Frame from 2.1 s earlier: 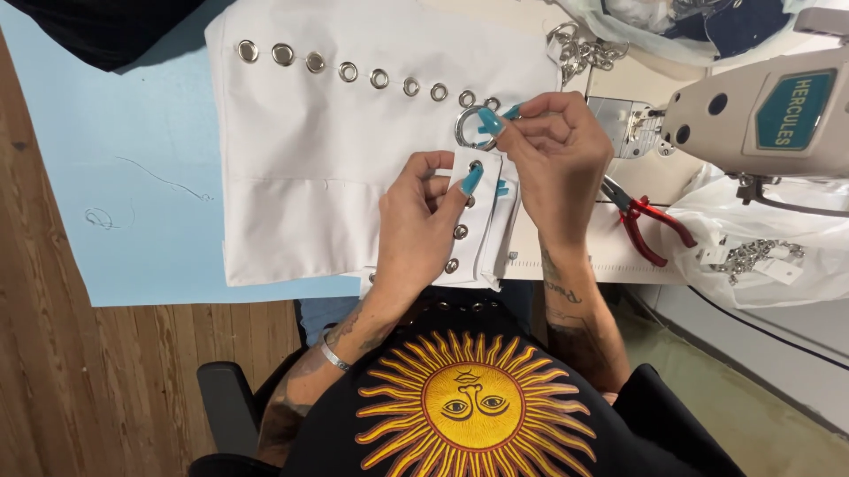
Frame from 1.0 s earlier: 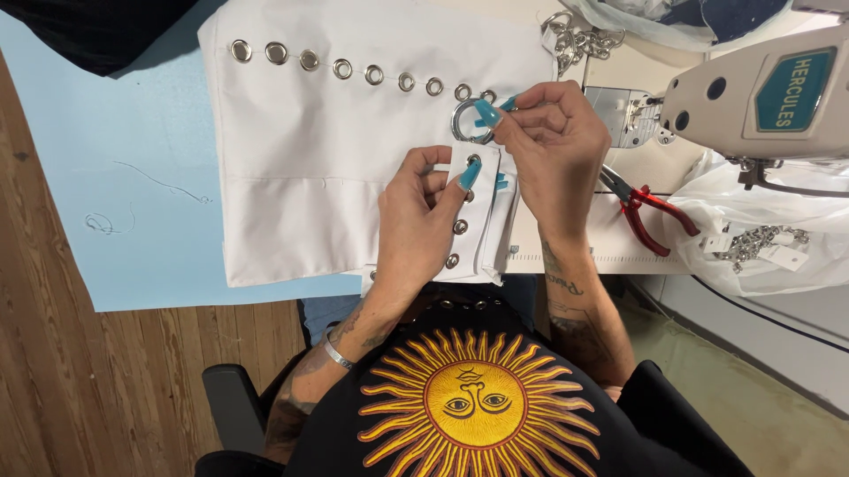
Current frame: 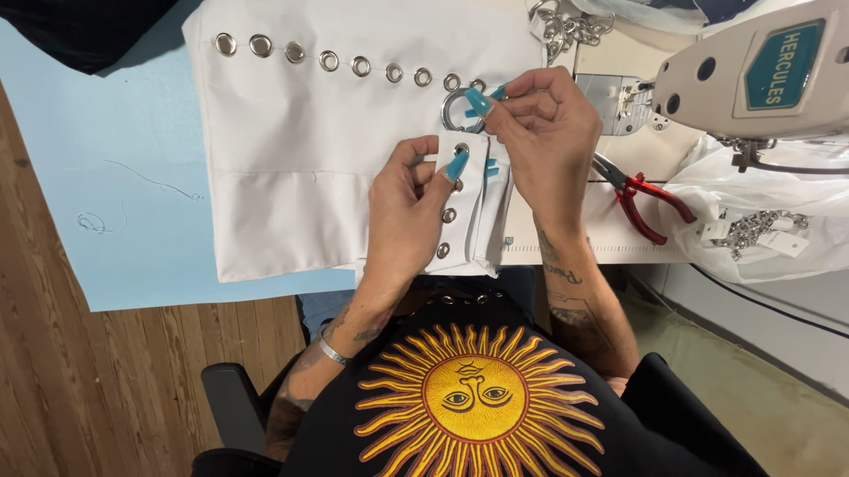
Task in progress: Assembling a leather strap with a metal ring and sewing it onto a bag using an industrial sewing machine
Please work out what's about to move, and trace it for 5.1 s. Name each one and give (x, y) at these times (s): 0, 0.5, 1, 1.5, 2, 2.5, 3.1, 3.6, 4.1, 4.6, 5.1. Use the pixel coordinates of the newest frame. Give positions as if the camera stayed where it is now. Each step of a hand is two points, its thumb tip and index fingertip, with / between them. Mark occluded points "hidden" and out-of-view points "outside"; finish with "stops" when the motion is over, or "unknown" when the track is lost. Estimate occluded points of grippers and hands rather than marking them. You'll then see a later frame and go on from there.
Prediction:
left hand: (454, 164)/(447, 150) (454, 165)/(447, 150) (455, 166)/(448, 151) (446, 169)/(439, 151) (451, 164)/(441, 150) (451, 168)/(443, 149) (456, 174)/(452, 151) (457, 176)/(449, 154) (456, 178)/(455, 156) (453, 185)/(455, 157) (448, 185)/(452, 160)
right hand: (479, 99)/(505, 95) (481, 98)/(505, 95) (482, 99)/(504, 94) (481, 99)/(501, 90) (487, 99)/(507, 93) (490, 100)/(509, 92) (501, 94)/(525, 92) (501, 99)/(523, 94) (498, 102)/(522, 96) (499, 102)/(519, 99) (481, 109)/(505, 106)

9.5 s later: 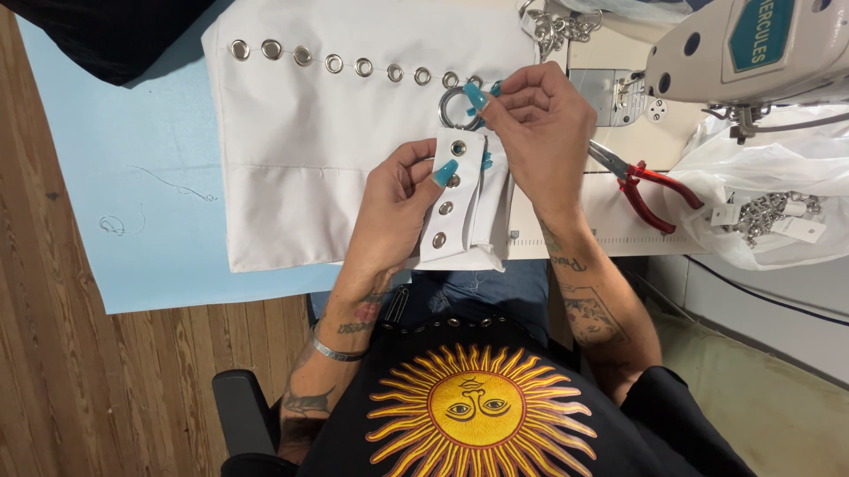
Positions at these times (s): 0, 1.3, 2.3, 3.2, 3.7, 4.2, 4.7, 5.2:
large metal ring: (462, 109) (469, 111) (464, 171) (528, 137) (508, 120) (482, 120) (456, 120) (456, 120)
white leather strap with eyelets: (452, 193) (396, 144) stops
translucent bag of hardware and scraps: (637, 11) (637, 11) (637, 11) (637, 11) (637, 11) (637, 11) outside outside
left hand: (449, 171)/(454, 147) (477, 182)/(454, 162) (414, 222)/(444, 239) (467, 205)/(476, 178) (558, 124)/(573, 107) outside outside outside
right hand: (475, 96)/(501, 93) (495, 95)/(521, 69) (471, 162)/(475, 222) (566, 124)/(565, 154) (555, 107)/(549, 136) (491, 96)/(519, 73) outside outside

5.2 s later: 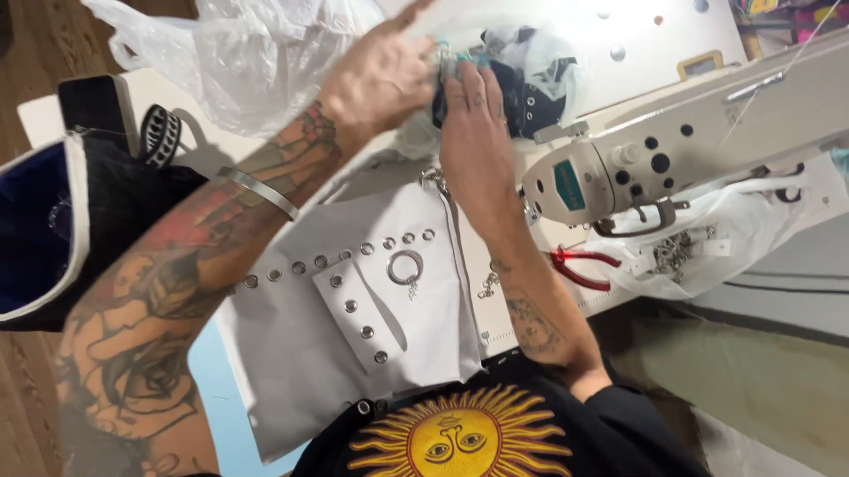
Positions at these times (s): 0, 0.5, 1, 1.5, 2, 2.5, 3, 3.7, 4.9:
white leather strap with eyelets: (362, 317) (362, 317) (362, 317) (362, 317) (362, 317) (362, 317) (362, 317) (362, 317) (406, 385)
small metal D-ring buckle: hidden hidden hidden hidden hidden hidden hidden (406, 232) (416, 354)
translucent bag of hardware and scraps: (501, 80) (494, 81) (491, 77) (501, 78) (495, 81) (507, 88) (502, 96) (439, 256) (439, 256)
left hand: (383, 104)/(389, 93) (394, 76)/(387, 67) (405, 128)/(400, 133) (467, 102)/(479, 100) (439, 121)/(460, 105) (482, 85)/(466, 92) (461, 99)/(475, 86) (305, 298)/(308, 276) (416, 386)/(411, 384)
right hand: (472, 129)/(453, 72) (449, 122)/(440, 101) (463, 136)/(475, 103) (453, 152)/(460, 127) (471, 164)/(469, 125) (470, 214)/(464, 183) (494, 246)/(481, 221) (417, 243)/(405, 219) (425, 356)/(437, 355)

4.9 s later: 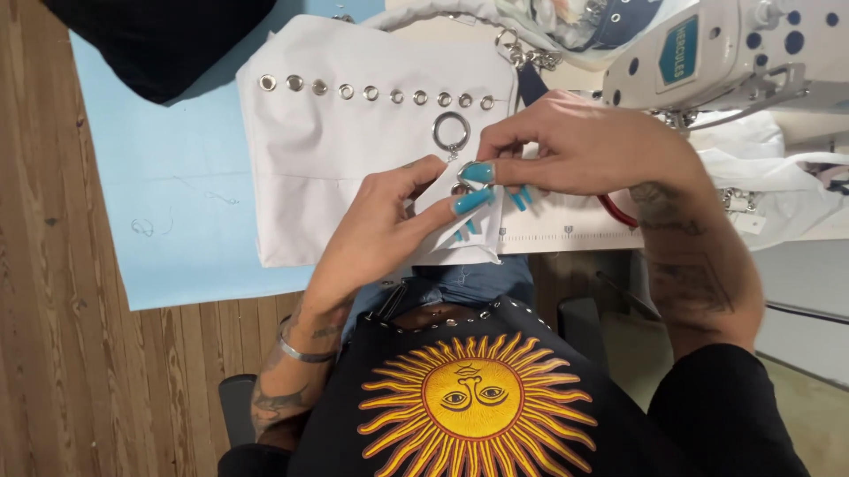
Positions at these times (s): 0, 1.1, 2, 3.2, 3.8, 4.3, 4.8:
white leather strap with eyelets: (444, 212) (440, 239) (433, 247) (435, 254) (433, 255) (389, 224) (364, 189)
small metal D-ring buckle: (470, 178) (458, 199) (457, 204) (457, 204) (454, 202) (493, 144) (578, 182)
left hand: (469, 195)/(458, 202) (470, 197)/(471, 206) (460, 215)/(464, 205) (463, 213)/(468, 213) (459, 210)/(464, 210) (400, 171)/(401, 155) (360, 82)/(351, 12)
right hand: (483, 176)/(487, 190) (486, 200)/(483, 202) (467, 190)/(481, 209) (465, 187)/(483, 201) (457, 189)/(470, 196) (499, 137)/(497, 160) (608, 165)/(593, 183)

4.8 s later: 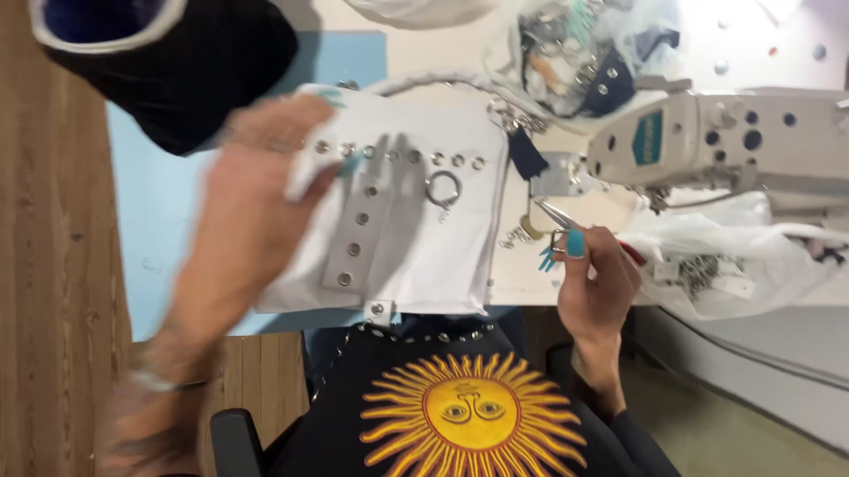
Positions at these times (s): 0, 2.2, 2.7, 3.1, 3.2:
small metal D-ring buckle: (560, 245) (506, 249) (518, 244) (513, 261) (513, 261)
white plastic bag of chains: (716, 262) (716, 262) (716, 262) (716, 262) (689, 247)
left hand: (343, 166)/(336, 110) outside unknown
right hand: (576, 243)/(566, 255) (560, 240)/(565, 256) (590, 258)/(591, 266) (706, 316)/(759, 254) (706, 303)/(727, 248)

